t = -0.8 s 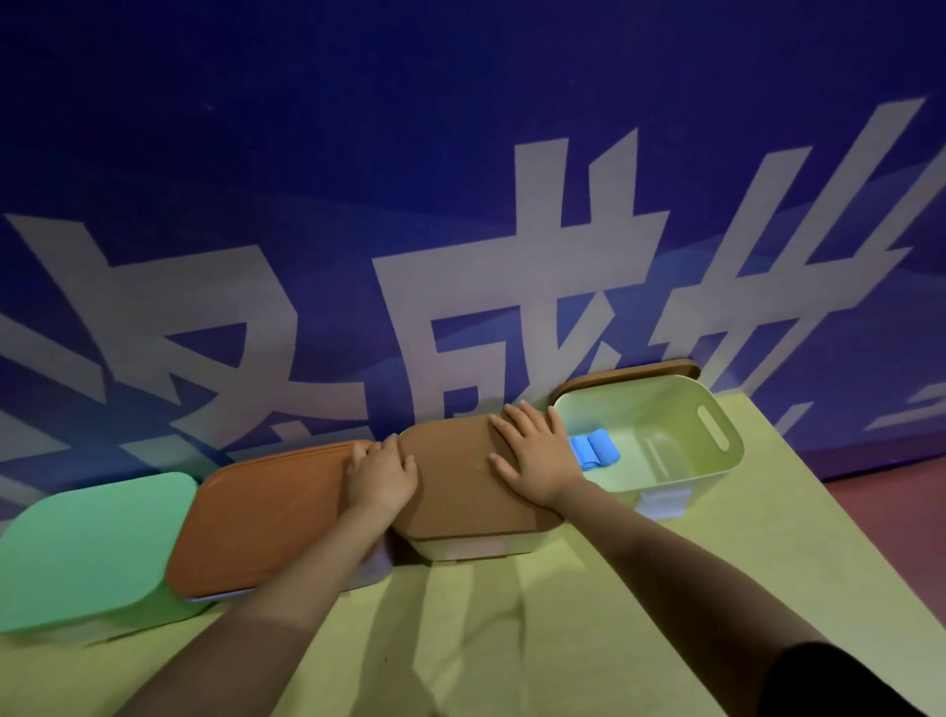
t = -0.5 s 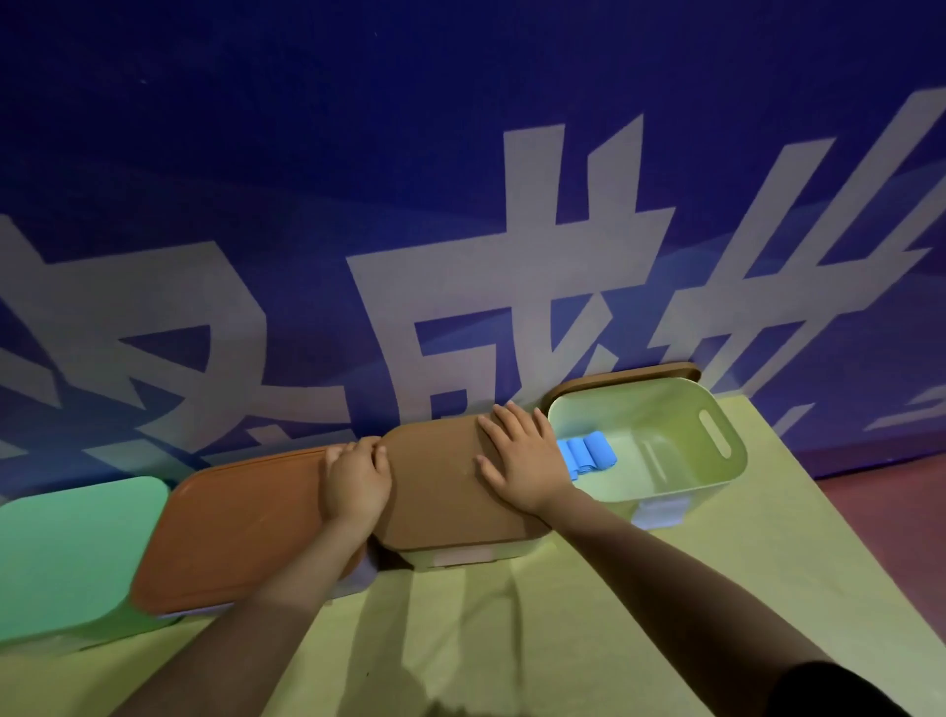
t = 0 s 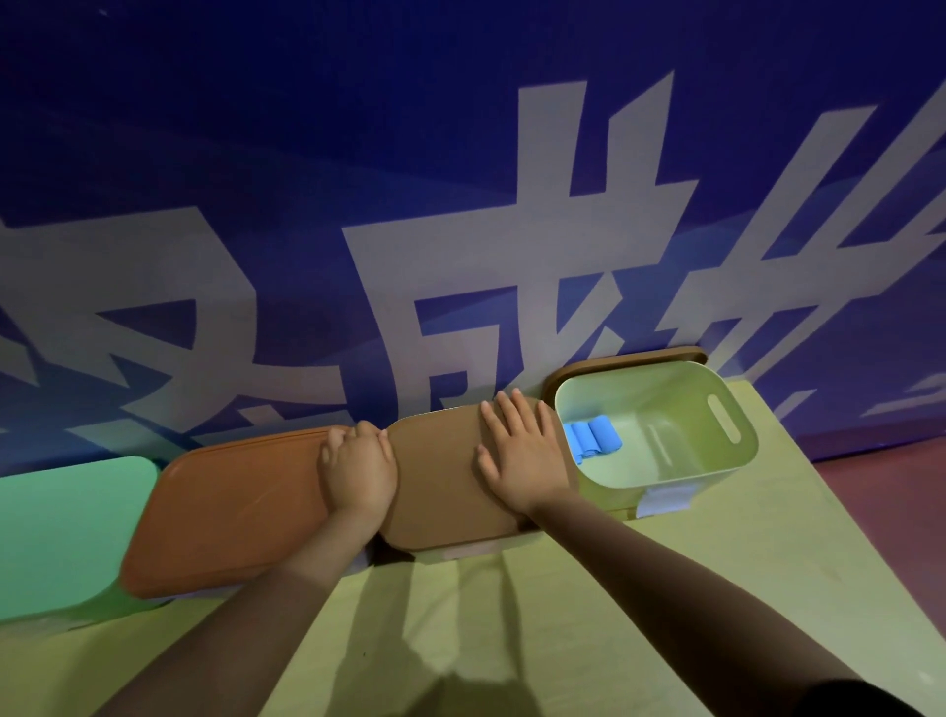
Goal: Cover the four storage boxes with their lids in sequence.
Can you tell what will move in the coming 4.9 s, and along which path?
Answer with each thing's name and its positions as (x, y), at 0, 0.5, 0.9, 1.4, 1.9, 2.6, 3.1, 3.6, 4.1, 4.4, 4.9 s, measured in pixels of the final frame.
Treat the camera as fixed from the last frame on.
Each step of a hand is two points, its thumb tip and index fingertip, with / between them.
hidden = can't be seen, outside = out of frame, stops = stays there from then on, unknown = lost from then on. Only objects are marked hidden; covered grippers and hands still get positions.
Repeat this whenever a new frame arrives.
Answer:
brown box lid: (624, 361) (624, 361) (624, 361) (624, 361) (624, 361) (624, 361) (624, 361) (622, 368) (659, 394) (665, 426) (665, 435)
left hand: (380, 433)/(376, 446) (373, 436)/(382, 438) (376, 432)/(383, 430) (380, 425)/(385, 431) (391, 439)/(380, 415) (451, 441)/(442, 415) (463, 423)/(460, 399) (556, 386)/(550, 380) (574, 371)/(571, 377) (592, 420)/(576, 392) (583, 430)/(581, 400)
right hand: (479, 443)/(486, 398) (488, 440)/(490, 409) (466, 539)/(469, 480) (457, 525)/(465, 474) (464, 538)/(460, 492) (517, 455)/(525, 409) (662, 378)/(663, 354) (667, 360)/(666, 359) (723, 415)/(723, 402) (713, 475)/(711, 463) (707, 495)/(708, 483)

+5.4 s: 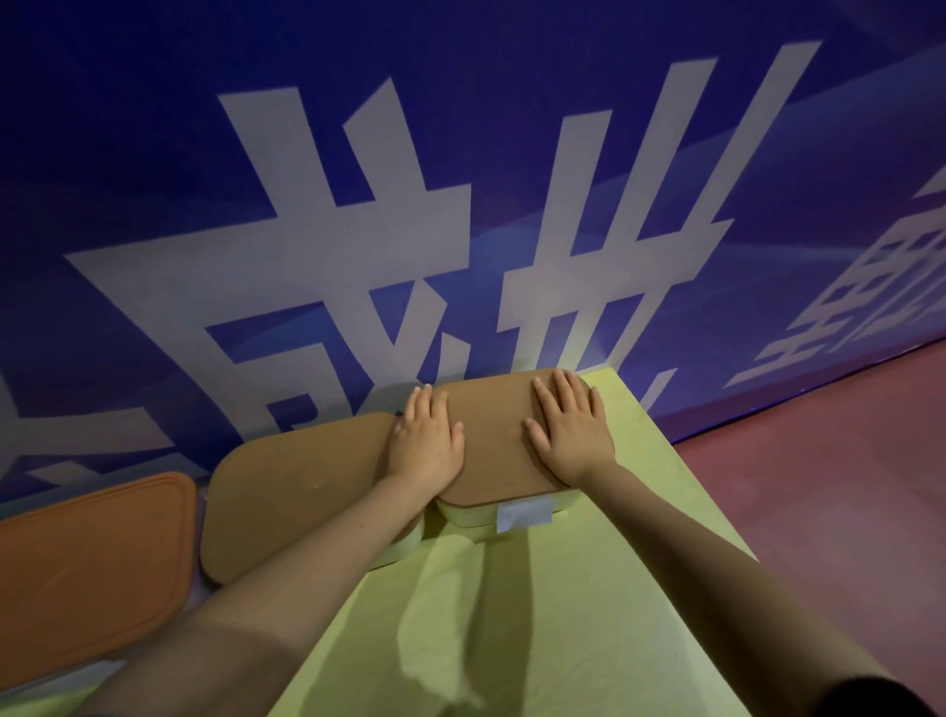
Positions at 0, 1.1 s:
left hand: (457, 418)/(440, 388) (477, 428)/(448, 387)
right hand: (529, 413)/(539, 378) (529, 402)/(559, 368)

